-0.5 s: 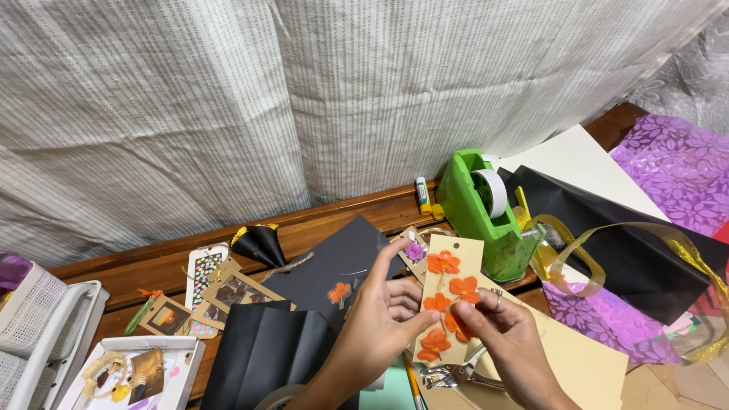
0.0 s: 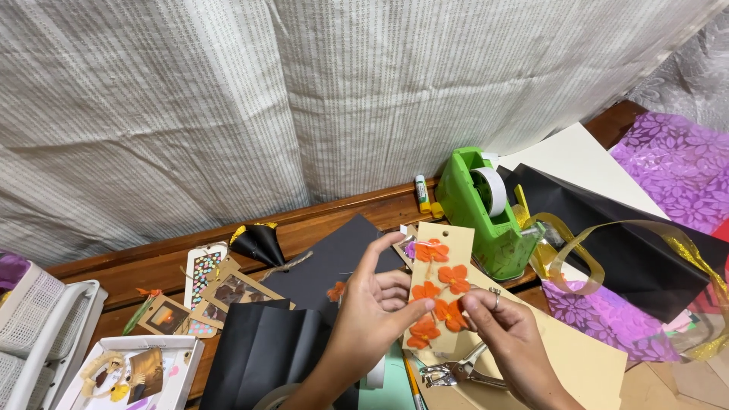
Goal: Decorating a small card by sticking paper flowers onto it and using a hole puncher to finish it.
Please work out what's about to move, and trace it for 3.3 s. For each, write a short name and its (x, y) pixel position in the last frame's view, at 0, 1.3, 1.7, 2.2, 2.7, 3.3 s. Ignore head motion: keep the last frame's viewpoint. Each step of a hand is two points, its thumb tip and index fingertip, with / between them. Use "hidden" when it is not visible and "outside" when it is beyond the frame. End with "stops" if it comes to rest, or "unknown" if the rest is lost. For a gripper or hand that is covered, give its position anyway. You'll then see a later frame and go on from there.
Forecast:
cream card with orange flowers: (437, 293) (422, 278) (410, 274) (410, 288) (411, 293) (415, 303)
left hand: (434, 301)/(405, 237) (433, 298)/(392, 231) (431, 291)/(406, 243) (431, 296)/(400, 243) (432, 299)/(410, 263) (433, 306)/(418, 259)
right hand: (468, 300)/(453, 308) (468, 303)/(444, 314) (441, 325)/(435, 321) (446, 320)/(444, 302) (450, 332)/(436, 320) (447, 322)/(437, 319)

